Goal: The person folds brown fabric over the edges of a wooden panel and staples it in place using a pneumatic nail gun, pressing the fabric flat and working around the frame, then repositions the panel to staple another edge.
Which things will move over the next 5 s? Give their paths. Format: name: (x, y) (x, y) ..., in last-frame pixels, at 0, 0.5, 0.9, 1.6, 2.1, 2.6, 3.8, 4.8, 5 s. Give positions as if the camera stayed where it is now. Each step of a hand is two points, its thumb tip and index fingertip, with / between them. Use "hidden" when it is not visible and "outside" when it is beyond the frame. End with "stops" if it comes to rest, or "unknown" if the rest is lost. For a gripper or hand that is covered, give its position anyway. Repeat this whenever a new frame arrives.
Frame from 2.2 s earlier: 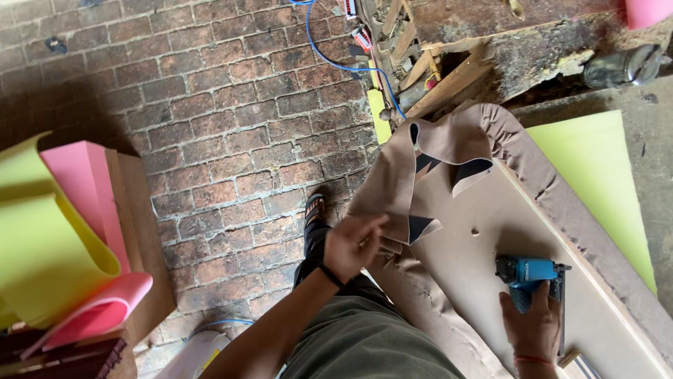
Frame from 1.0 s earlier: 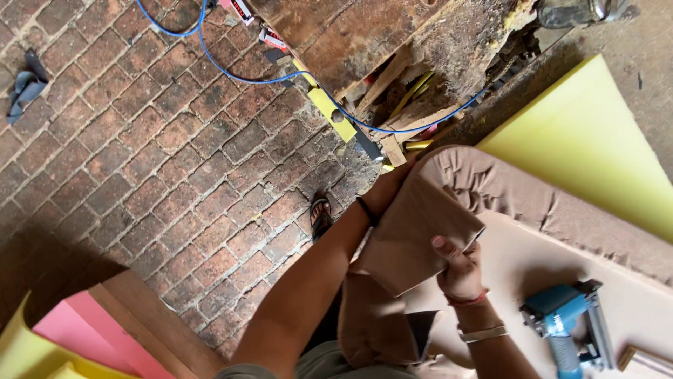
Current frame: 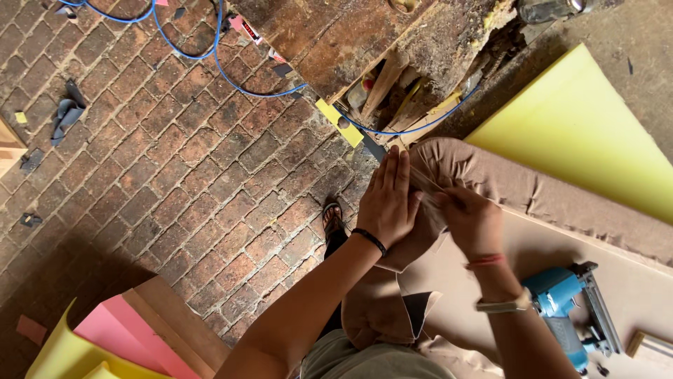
blue pneumatic staple gun: (562, 300) (562, 300) (562, 300) (572, 288) (480, 198) (474, 210) (537, 261) stops
brown upholstery fabric: (423, 216) (415, 215) (417, 215) (405, 235) (397, 230) (397, 232) (379, 221) (381, 222) (382, 215)
left hand: (420, 192)/(403, 152) (433, 231)/(428, 189) (428, 234)/(430, 192) (449, 252)/(452, 209) (454, 250)/(455, 205) (453, 250)/(455, 207) (372, 260)/(362, 227) (349, 216)/(376, 222) (357, 211)/(377, 224)
right hand: (438, 194)/(439, 191) (438, 207)/(442, 202) (440, 207)/(443, 212) (542, 307)/(576, 294) (473, 211)/(496, 206) (470, 219)/(488, 211) (362, 233)/(370, 227) (389, 234)/(386, 227) (373, 232)/(369, 222)

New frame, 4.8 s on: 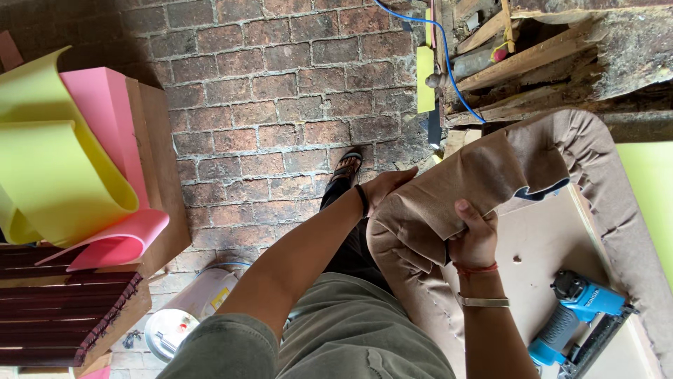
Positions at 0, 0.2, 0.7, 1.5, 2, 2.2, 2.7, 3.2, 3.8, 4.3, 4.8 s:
blue pneumatic staple gun: (587, 311) (587, 311) (587, 311) (587, 311) (589, 298) (593, 309) (478, 243) (455, 248) (543, 275) (607, 326) (607, 326)
brown upholstery fabric: (463, 187) (462, 184) (467, 177) (461, 174) (470, 184) (467, 181) (473, 174) (470, 177) (470, 185) (471, 203) (466, 216)
left hand: (414, 167)/(431, 189) (420, 169)/(425, 193) (427, 166)/(432, 165) (436, 263)/(443, 207) (450, 278)/(449, 219) (452, 279)/(451, 219) (456, 279)/(453, 224) (450, 284)/(451, 233) (448, 283)/(454, 230) (436, 155)/(451, 164) (449, 160)/(470, 185)
right hand: (462, 202)/(461, 195) (447, 191)/(444, 182) (449, 198)/(456, 165) (448, 214)/(441, 224) (541, 305)/(608, 306) (559, 311)/(619, 312) (476, 239)/(492, 241) (463, 250)/(483, 247) (517, 277)/(548, 270) (500, 248)/(507, 235) (490, 214)/(482, 231)

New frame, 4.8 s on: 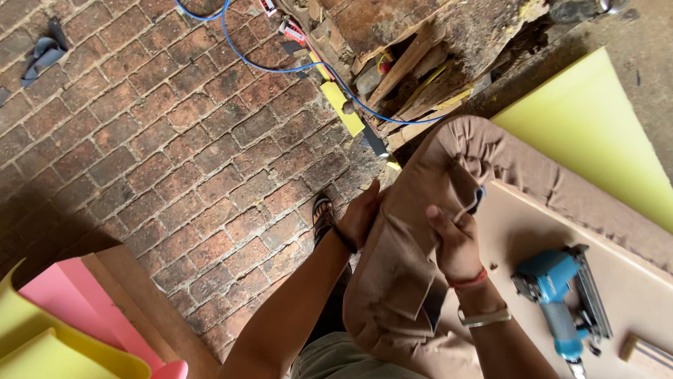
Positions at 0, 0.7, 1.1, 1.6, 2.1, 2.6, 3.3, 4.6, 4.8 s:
blue pneumatic staple gun: (555, 286) (555, 286) (555, 286) (555, 286) (555, 286) (535, 295) (473, 205) (517, 254) (517, 254)
brown upholstery fabric: (415, 221) (397, 227) (395, 227) (399, 234) (395, 233) (387, 228) (393, 223) stops
left hand: (376, 179)/(408, 187) (377, 177)/(394, 163) (391, 163)/(406, 160) (400, 186)/(395, 157) (416, 229)/(416, 197) (441, 241)/(429, 203) (455, 241)/(440, 202) (349, 192)/(372, 198) (366, 188)/(385, 198)
right hand: (432, 210)/(434, 229) (416, 239)/(423, 253) (412, 245)/(420, 258) (418, 224)/(413, 225) (422, 228)/(413, 230) (500, 308)/(553, 282) (471, 216)/(486, 206) (413, 237)/(415, 231) (399, 240)/(411, 249)

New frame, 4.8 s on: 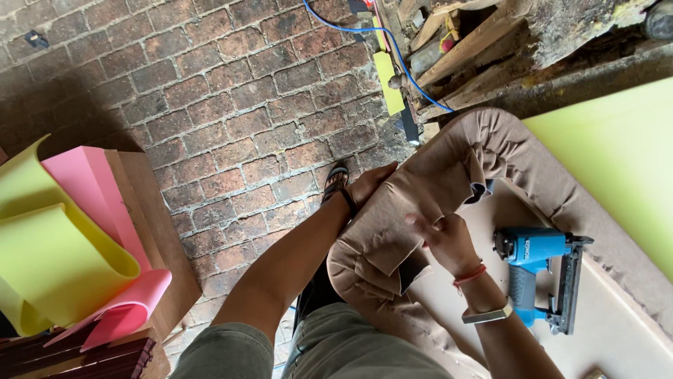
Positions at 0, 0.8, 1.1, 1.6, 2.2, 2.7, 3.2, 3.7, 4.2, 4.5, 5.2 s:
blue pneumatic staple gun: (536, 258) (536, 258) (536, 258) (535, 254) (502, 222) (493, 199) (537, 220) (538, 252) stops
brown upholstery fabric: (410, 205) (414, 200) (419, 205) (405, 200) (409, 201) (409, 200) (410, 199) (420, 205) (420, 199) (420, 203) (415, 192)
left hand: (395, 161)/(410, 177) (414, 185)/(422, 142) (424, 199)/(429, 160) (451, 253)/(447, 200) (462, 259)/(453, 202) (466, 259)/(459, 202) (461, 256)/(459, 196) (400, 187)/(413, 170) (394, 167)/(409, 172) (407, 182)/(407, 160) (442, 262)/(433, 202)
right hand: (415, 216)/(423, 230) (419, 212)/(420, 223) (437, 205)/(430, 213) (491, 262)/(505, 261) (487, 243)/(502, 231) (481, 216)/(496, 202) (511, 233)/(533, 226) (474, 264)/(497, 247) (430, 216)/(430, 235) (433, 220)/(433, 241) (508, 281)/(552, 261)

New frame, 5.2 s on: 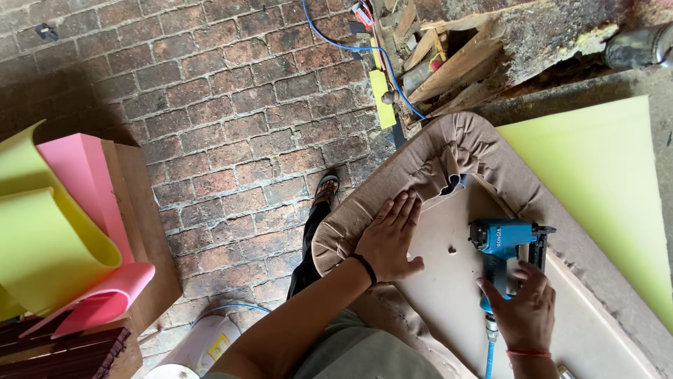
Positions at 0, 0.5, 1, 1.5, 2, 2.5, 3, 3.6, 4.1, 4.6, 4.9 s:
blue pneumatic staple gun: (507, 246) (455, 198) (449, 190) (422, 209) (406, 220) (439, 215) (509, 268) (509, 305) stops
padded wooden panel: (475, 266) (475, 266) (475, 266) (475, 266) (475, 266) (475, 266) (475, 266) (474, 284) (461, 289) (470, 297) (476, 305)
brown upholstery fabric: (397, 187) (387, 192) (386, 192) (386, 190) (392, 184) (390, 188) (400, 223) stops
left hand: (420, 259)/(414, 200) (426, 254)/(419, 195) (428, 258)/(423, 198) (424, 265)/(425, 210) (410, 269)/(406, 253) (413, 270)/(428, 220) (367, 206)/(371, 197) (413, 181)/(425, 182) (416, 195)/(435, 199) (388, 209)/(406, 223) (451, 163)/(470, 143)
right hand: (482, 282)/(522, 264) (451, 218)/(467, 220) (451, 208)/(465, 208) (429, 226)/(443, 224) (421, 235)/(429, 232) (441, 234)/(456, 235) (493, 288)/(528, 261) (409, 279)/(428, 263) (430, 294)/(434, 281) (424, 292)/(429, 276) (402, 297)/(413, 279)

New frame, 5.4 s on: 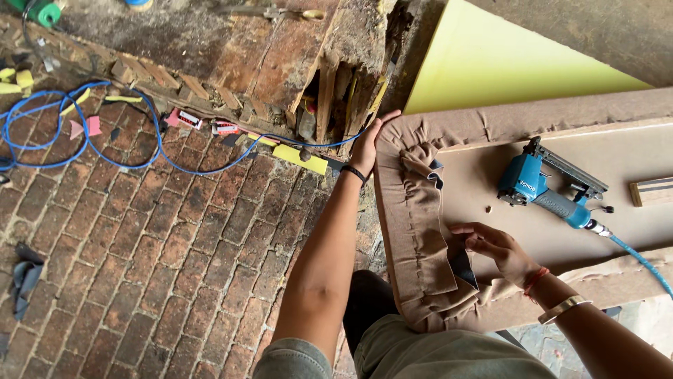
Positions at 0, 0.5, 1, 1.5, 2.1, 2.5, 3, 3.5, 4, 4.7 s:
blue pneumatic staple gun: (536, 180) (536, 180) (536, 180) (536, 180) (519, 172) (535, 188) (579, 343) (504, 323) (475, 357) outside
padded wooden panel: (531, 205) (531, 211) (510, 198) (513, 193) (529, 195) (532, 208) (534, 224) (524, 218) (499, 246) (485, 253)
brown upholstery fabric: (414, 219) (414, 219) (414, 219) (404, 229) (413, 232) (414, 224) (422, 233) (412, 228) (410, 240) (406, 248)
left hand: (381, 111)/(404, 107) (389, 120)/(391, 107) (380, 235)/(353, 210) (411, 290)/(406, 270) (426, 281)/(424, 273) (440, 300)/(453, 262) (447, 298)/(442, 287) (439, 282)/(434, 275) (445, 299)/(440, 291) (421, 325)/(431, 311)
right hand: (469, 241)/(453, 231) (463, 244)/(449, 232) (446, 227)/(432, 222) (466, 219)/(463, 204) (498, 193)/(515, 153) (510, 205)/(522, 161) (521, 353)/(537, 348) (465, 333)/(473, 340) (441, 374)/outside outside

